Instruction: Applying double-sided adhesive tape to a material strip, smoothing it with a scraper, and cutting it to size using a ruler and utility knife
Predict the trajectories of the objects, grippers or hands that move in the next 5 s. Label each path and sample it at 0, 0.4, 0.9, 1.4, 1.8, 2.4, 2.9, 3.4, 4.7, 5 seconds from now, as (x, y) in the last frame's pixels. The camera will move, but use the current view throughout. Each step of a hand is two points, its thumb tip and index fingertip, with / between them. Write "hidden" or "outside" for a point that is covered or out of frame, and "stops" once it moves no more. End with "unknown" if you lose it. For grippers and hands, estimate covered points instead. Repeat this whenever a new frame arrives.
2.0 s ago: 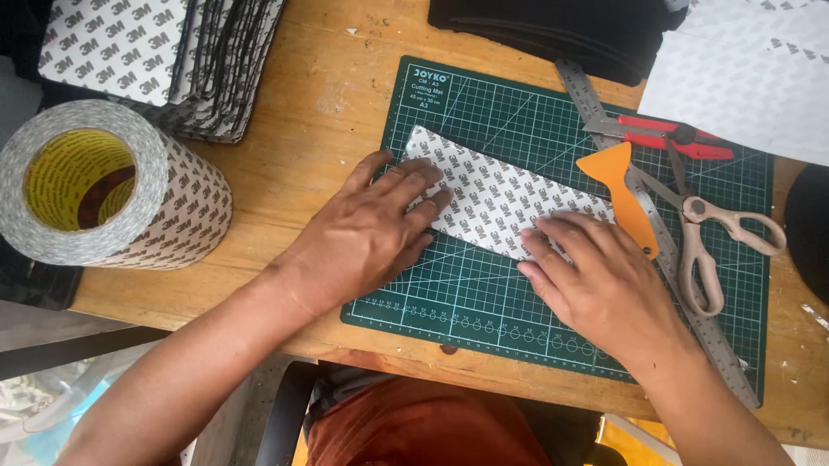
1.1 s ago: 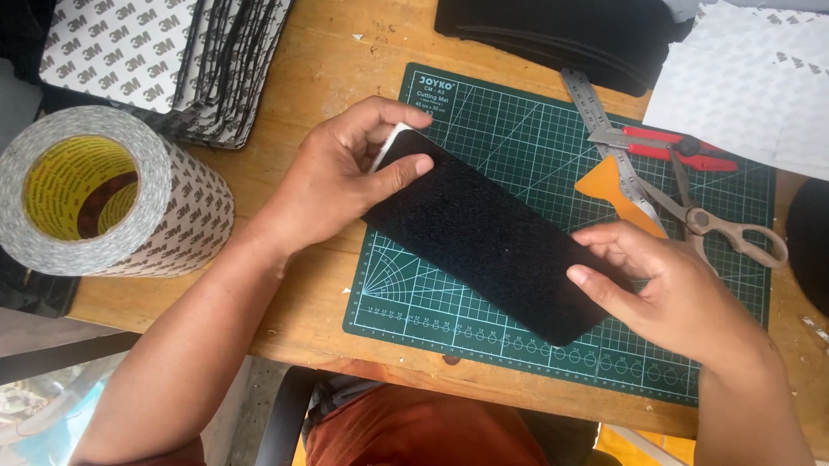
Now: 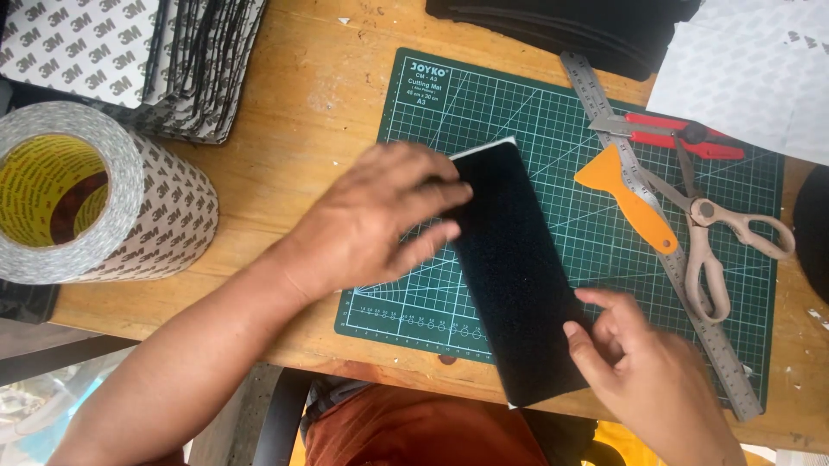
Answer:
black strip with 3M tape backing: (518, 272) (505, 268) (500, 252) (503, 252) (496, 256) (493, 258) (494, 256) (493, 259) (509, 245) (504, 254)
orange plastic scraper: (624, 197) (625, 196) (615, 210) (571, 243) (504, 230) (479, 150) (493, 156) (496, 158) (549, 162) (550, 174)
left hand: (457, 237)/(470, 195) (476, 277)/(477, 224) (507, 375)/(507, 307) (522, 401)/(522, 319) (519, 415)/(515, 322) (531, 397)/(523, 312) (523, 420)/(519, 319) (522, 416)/(521, 316) (539, 363)/(531, 305) (493, 226)/(509, 192)
right hand: (571, 343)/(581, 301) (619, 231)/(649, 200) (608, 219)/(629, 214) (554, 269)/(557, 219) (509, 268)/(492, 214) (477, 178)/(478, 147) (490, 181)/(487, 146) (490, 182)/(491, 151) (543, 183)/(543, 149) (546, 196)/(544, 181)

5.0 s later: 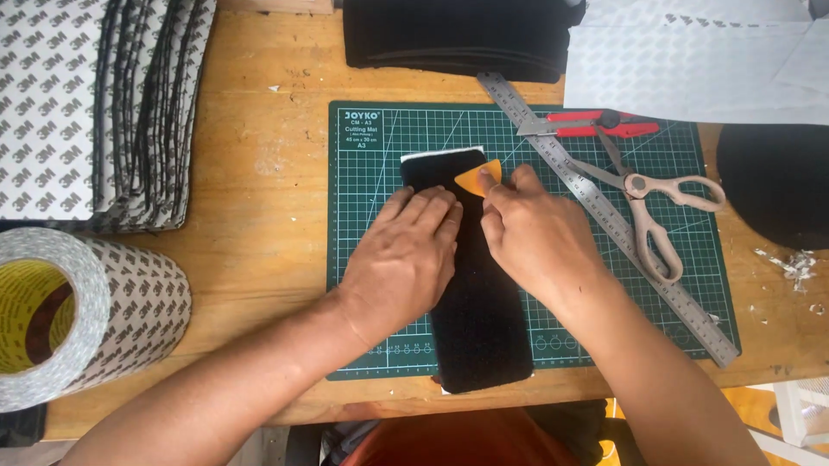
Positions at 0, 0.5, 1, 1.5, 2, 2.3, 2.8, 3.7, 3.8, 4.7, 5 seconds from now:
black strip with 3M tape backing: (469, 269) (466, 269) (462, 271) (468, 265) (466, 265) (465, 266) (421, 191) (439, 218) (452, 242) (467, 263) (467, 264)
orange plastic scraper: (490, 189) (499, 234) (477, 272) (479, 352) (485, 388) (488, 391) (508, 262) (494, 203) (486, 197) (429, 179) (423, 173)
left hand: (452, 247)/(460, 212) (451, 242)/(459, 206) (441, 238)/(460, 210) (442, 238)/(461, 210) (470, 280)/(460, 206) (478, 295)/(459, 208) (455, 229)/(441, 175) (467, 261)/(439, 196) (475, 289)/(452, 230) (487, 303)/(465, 260) (484, 305)/(466, 256)
right hand: (493, 209)/(489, 194) (500, 257)/(494, 224) (478, 302)/(475, 260) (493, 395)/(474, 338) (496, 427)/(477, 367) (501, 432)/(480, 375) (518, 290)/(500, 251) (497, 225)/(486, 191) (491, 222)/(479, 186) (435, 196)/(420, 171) (421, 193)/(415, 163)

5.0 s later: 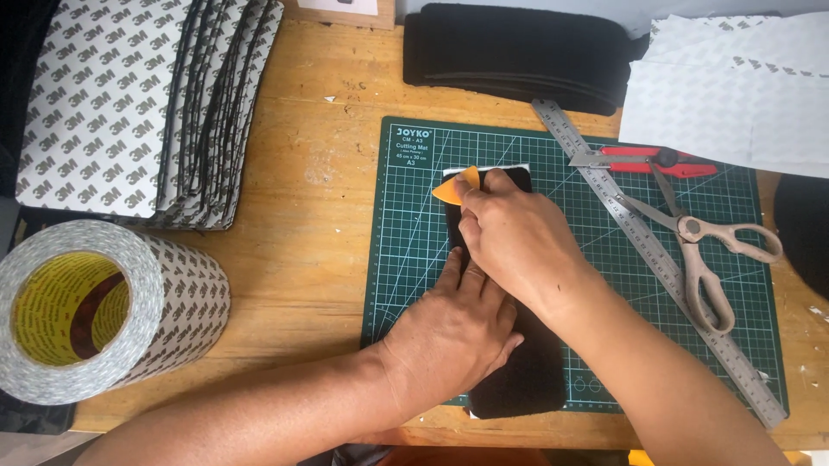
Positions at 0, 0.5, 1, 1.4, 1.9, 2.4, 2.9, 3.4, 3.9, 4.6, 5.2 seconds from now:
black strip with 3M tape backing: (505, 293) (504, 293) (504, 293) (504, 293) (504, 294) (507, 293) (490, 247) (484, 228) (482, 263) (476, 263) (485, 249)
orange plastic scraper: (466, 195) (467, 194) (505, 211) (533, 197) (530, 199) (545, 292) (526, 330) (527, 362) (620, 267) (615, 232) (615, 232)
left hand: (520, 337)/(505, 284) (521, 339)/(508, 283) (522, 337)/(502, 293) (524, 338)/(512, 281) (523, 342)/(512, 284) (509, 302)/(511, 261) (484, 247)/(489, 218) (486, 250)/(481, 201) (494, 273)/(487, 244) (508, 287)/(494, 232) (468, 235)/(494, 201)
right hand: (463, 215)/(459, 184) (467, 212)/(461, 189) (509, 227)/(497, 204) (534, 211)/(527, 189) (533, 214)/(522, 196) (550, 320)/(535, 282) (534, 361)/(510, 307) (533, 393)/(508, 346) (609, 271)/(626, 234) (558, 244)/(555, 213) (537, 292)/(516, 231)

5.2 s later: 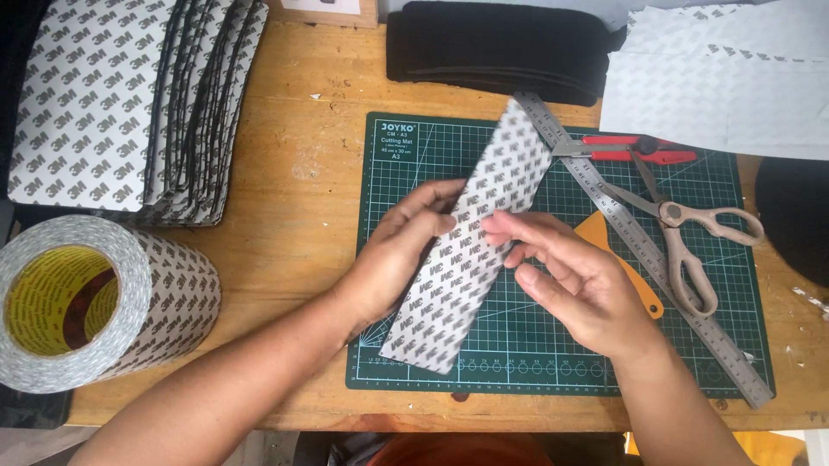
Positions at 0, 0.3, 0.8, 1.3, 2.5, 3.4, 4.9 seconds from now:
black strip with 3M tape backing: (469, 236) (456, 236) (462, 250) (471, 262) (474, 261) (474, 261) (471, 248)
orange plastic scraper: (618, 263) (618, 263) (609, 267) (571, 281) (507, 181) (503, 202) (466, 228)
left hand: (451, 222)/(477, 190) (437, 210)/(431, 153) (468, 245)/(458, 208) (474, 247)/(459, 220) (473, 257)/(458, 224) (472, 259)/(456, 229) (472, 337)/(479, 346)
right hand: (519, 274)/(497, 217) (599, 227)/(604, 198) (604, 284)/(622, 273) (572, 302)/(597, 239) (508, 206)/(512, 166) (506, 227)/(504, 204) (486, 255)/(471, 211)

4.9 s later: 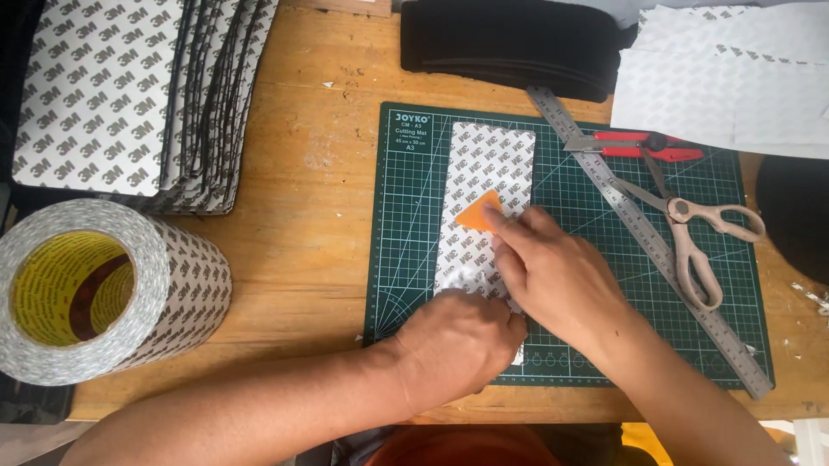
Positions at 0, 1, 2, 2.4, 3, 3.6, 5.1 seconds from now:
black strip with 3M tape backing: (484, 242) (488, 245) (487, 240) (488, 242) (476, 252) (455, 284) (440, 276)
orange plastic scraper: (491, 220) (599, 209) (617, 287) (639, 282) stops
steel ruler: (649, 239) (649, 239) (649, 239) (649, 239) (649, 239) (649, 239) (632, 235)
left hand: (485, 331)/(492, 340) (504, 245)/(499, 249) (489, 223)/(475, 194) (489, 226)/(476, 195) (484, 217)/(503, 203) (473, 243)/(468, 221) (510, 302)/(524, 265)
right hand: (501, 249)/(485, 205) (602, 226)/(595, 196) (619, 306)/(626, 272) (533, 259)/(537, 224) (537, 276)/(532, 232) (570, 299)/(596, 230) (701, 339)/(725, 321)

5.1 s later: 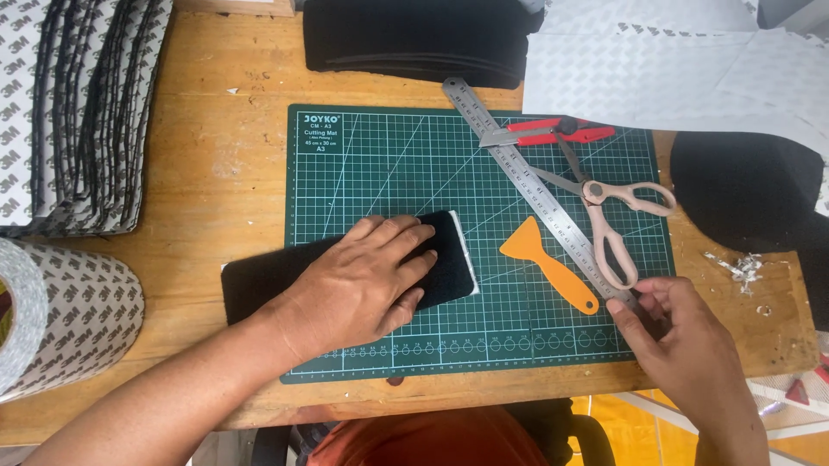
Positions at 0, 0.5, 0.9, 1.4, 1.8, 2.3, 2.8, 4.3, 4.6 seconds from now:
black strip with 3M tape backing: (350, 274) (352, 271) (357, 271) (359, 275) (360, 276) (364, 276) (360, 278) (365, 264) (367, 263)
steel ruler: (554, 216) (540, 208) (546, 236) (473, 261) (454, 275) stops
left hand: (420, 294)/(434, 256) (425, 291)/(436, 254) (432, 290)/(438, 257) (433, 290)/(445, 249) (434, 296)/(450, 249) (455, 313)/(452, 251) (462, 306)/(453, 252) (457, 309)/(457, 247) (459, 308)/(457, 248)
right hand: (614, 312)/(638, 292) (619, 337)/(620, 318) (617, 361)/(596, 338) (535, 408)/(532, 353) (485, 423)/(498, 364) (472, 424)/(495, 365) (471, 418)/(496, 364) (449, 429)/(484, 372) (446, 429)/(482, 372)

